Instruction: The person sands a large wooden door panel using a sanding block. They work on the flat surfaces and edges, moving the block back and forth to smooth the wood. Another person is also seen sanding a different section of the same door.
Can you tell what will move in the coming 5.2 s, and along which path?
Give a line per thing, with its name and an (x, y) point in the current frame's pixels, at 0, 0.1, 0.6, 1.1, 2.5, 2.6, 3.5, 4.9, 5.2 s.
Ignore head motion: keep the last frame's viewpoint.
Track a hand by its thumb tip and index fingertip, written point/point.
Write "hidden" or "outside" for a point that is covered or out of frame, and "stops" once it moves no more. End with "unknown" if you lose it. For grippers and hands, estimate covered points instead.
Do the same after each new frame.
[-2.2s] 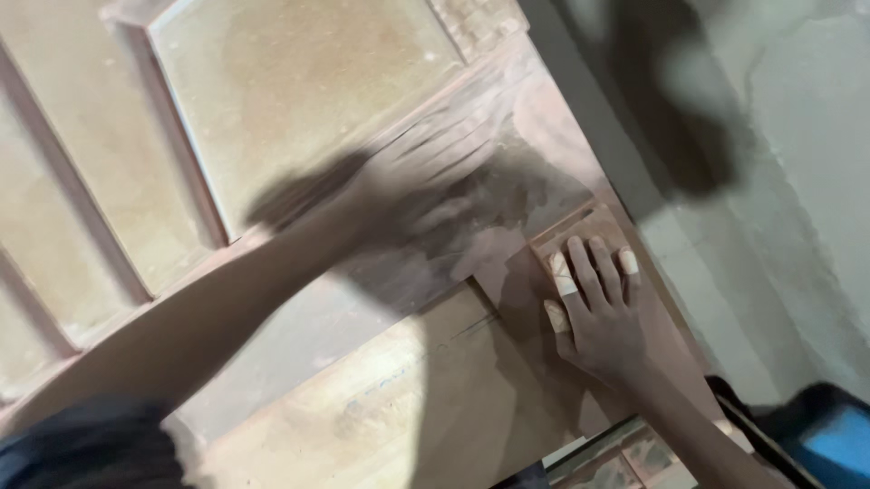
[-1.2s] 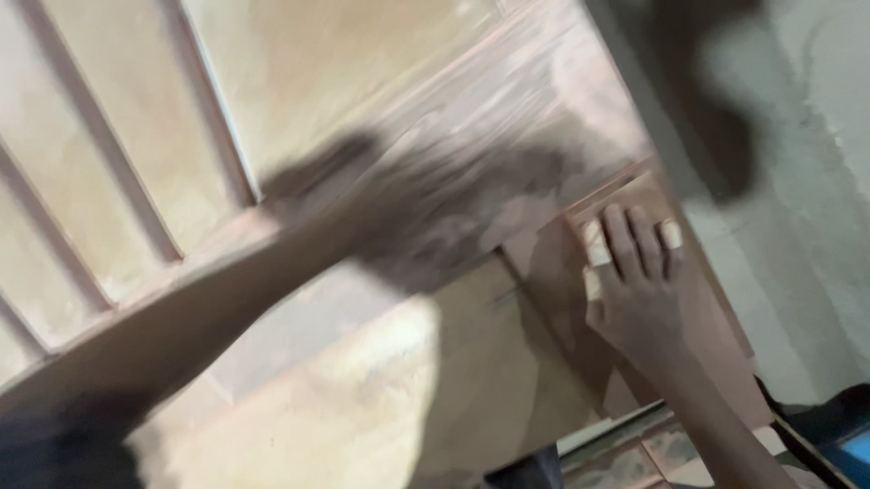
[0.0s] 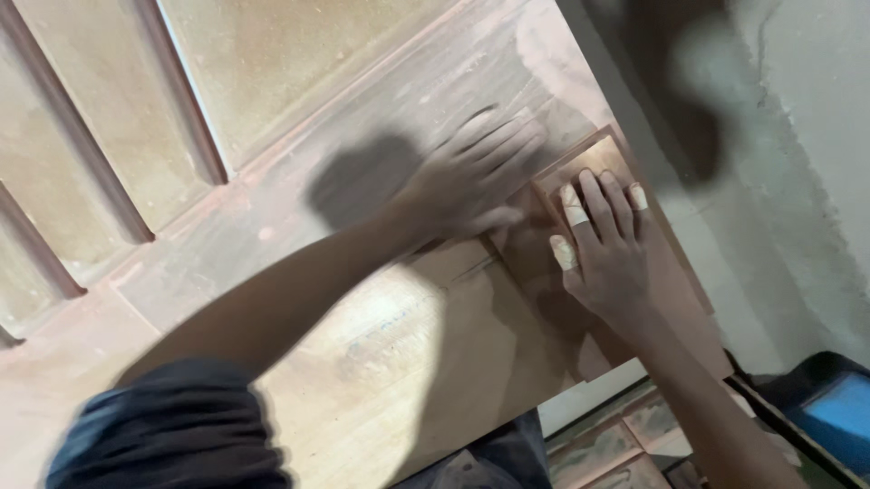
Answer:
small pinkish sandpaper piece: (534, 112) (533, 118) (530, 144) hidden (507, 172) (499, 138) (477, 207) (517, 64) (538, 57)
left hand: (495, 231)/(508, 154) (484, 247)/(494, 168) (522, 245)/(536, 156) (536, 272)/(509, 199) (571, 214)/(519, 175) (567, 199)/(514, 159) (526, 220)/(473, 193) (493, 101)/(460, 55) (472, 92)/(434, 61)
right hand: (557, 235)/(568, 188) (560, 236)/(570, 190) (577, 227)/(593, 181) (598, 213)/(623, 166) (622, 188)/(628, 173) (624, 184)/(630, 169) (609, 182)/(631, 160) (577, 119)/(566, 75) (543, 99)/(515, 61)

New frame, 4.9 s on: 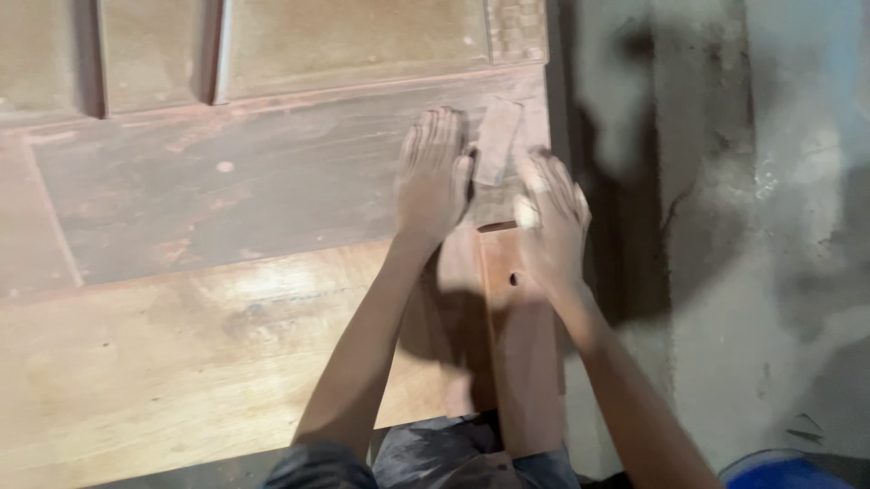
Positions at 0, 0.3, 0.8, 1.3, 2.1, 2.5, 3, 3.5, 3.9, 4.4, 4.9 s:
small pinkish sandpaper piece: (498, 140) (514, 143) (529, 174) (538, 96) (537, 81) (523, 99) (523, 169) (530, 177) (507, 194) (524, 192) (503, 200)
left hand: (470, 158)/(459, 112) (457, 144)/(438, 106) (452, 141)/(436, 103) (447, 141)/(435, 103) (454, 140)/(438, 101) (453, 141)/(438, 102) (447, 137)/(436, 94) (449, 144)/(436, 99) (443, 146)/(434, 102) (442, 138)/(435, 96) (435, 141)/(422, 101)
right hand: (524, 200)/(528, 165) (505, 174)/(497, 137) (546, 206)/(524, 172) (564, 161)/(542, 137) (563, 146)/(541, 115) (567, 157)/(523, 129) (556, 174)/(519, 161) (581, 194)/(523, 179) (570, 209)/(515, 198) (584, 209)/(524, 204) (549, 201)/(497, 210)

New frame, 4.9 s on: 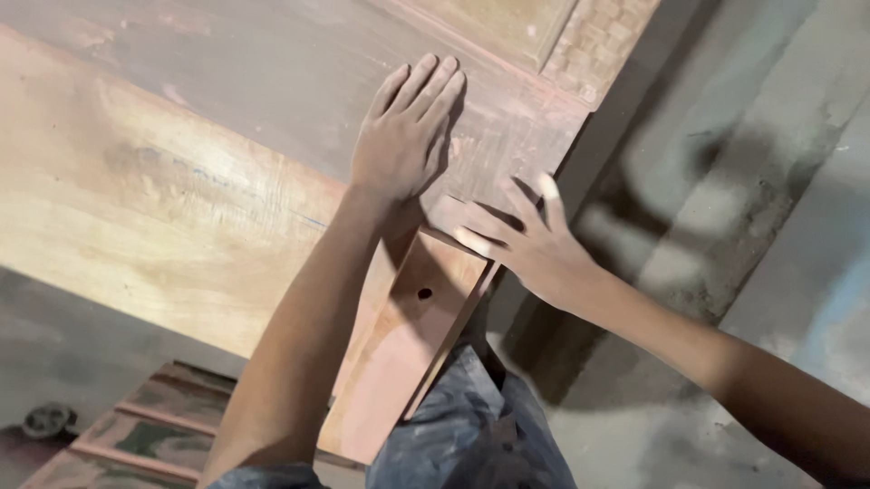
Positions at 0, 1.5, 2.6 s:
small pinkish sandpaper piece: (466, 221) (552, 101) (507, 146)
left hand: (441, 119)/(455, 69) (419, 91)/(409, 39) (375, 84)/(330, 44)
right hand: (509, 252)/(455, 228) (519, 178)/(519, 107) (491, 201)/(473, 149)

